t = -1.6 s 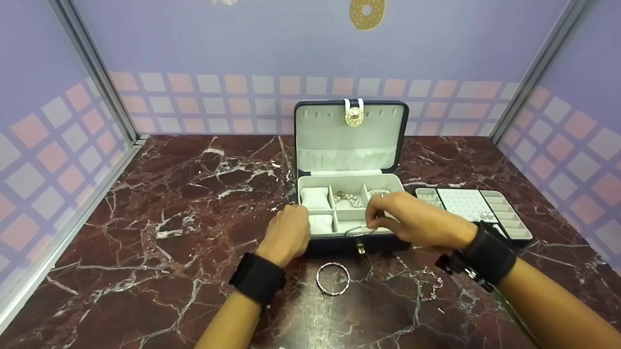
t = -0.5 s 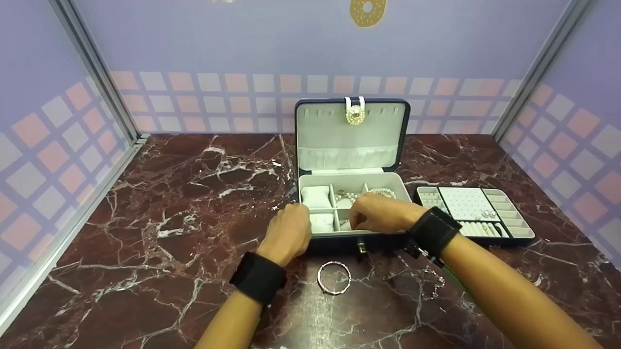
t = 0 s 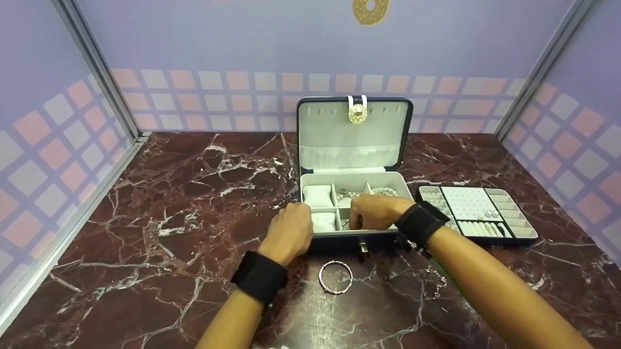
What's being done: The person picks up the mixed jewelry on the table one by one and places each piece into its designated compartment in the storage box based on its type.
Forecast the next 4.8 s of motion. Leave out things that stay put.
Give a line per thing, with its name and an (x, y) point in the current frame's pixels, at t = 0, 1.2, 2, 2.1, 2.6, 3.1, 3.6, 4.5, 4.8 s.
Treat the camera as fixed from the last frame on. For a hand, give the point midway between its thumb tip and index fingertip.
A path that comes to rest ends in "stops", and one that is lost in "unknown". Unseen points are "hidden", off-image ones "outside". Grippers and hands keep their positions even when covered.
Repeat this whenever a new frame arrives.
silver bangle: (336, 277) (324, 277) (341, 261) (347, 249) (399, 213) (395, 214) (390, 223) hidden hidden
right hand: (366, 226) (321, 282) (343, 273) (352, 265) (388, 219) (390, 222) (387, 224) (392, 222) (382, 215)

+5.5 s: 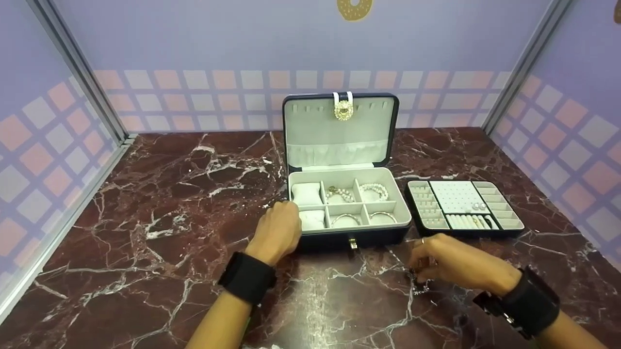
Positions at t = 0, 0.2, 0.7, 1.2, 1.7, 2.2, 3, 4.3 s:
thin chain bracelet: (420, 282) (420, 282) (420, 281) (423, 281) (423, 282) (423, 274) (398, 228) hidden
left hand: (289, 220) (290, 220) (289, 219) (289, 219) (289, 220) (289, 220) (288, 222) (291, 111)
right hand: (409, 274) (411, 274) (418, 271) (420, 265) (423, 268) (420, 246) (398, 203) (357, 99)

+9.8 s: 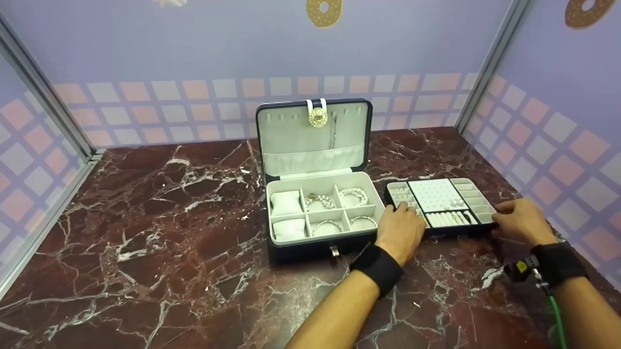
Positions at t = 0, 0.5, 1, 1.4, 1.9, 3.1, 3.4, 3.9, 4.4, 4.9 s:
jewelry organizer tray: (441, 204) (449, 190) (432, 185) (407, 186) (376, 190) (327, 200) (327, 202) stops
left hand: (412, 222) (409, 210) (396, 203) (363, 207) (329, 219) (280, 228) (277, 233) (268, 238) (277, 192) (265, 112)
right hand: (489, 209) (498, 197) (482, 192) (459, 190) (426, 193) (378, 198) (376, 200) (375, 203) (360, 186) (324, 121)

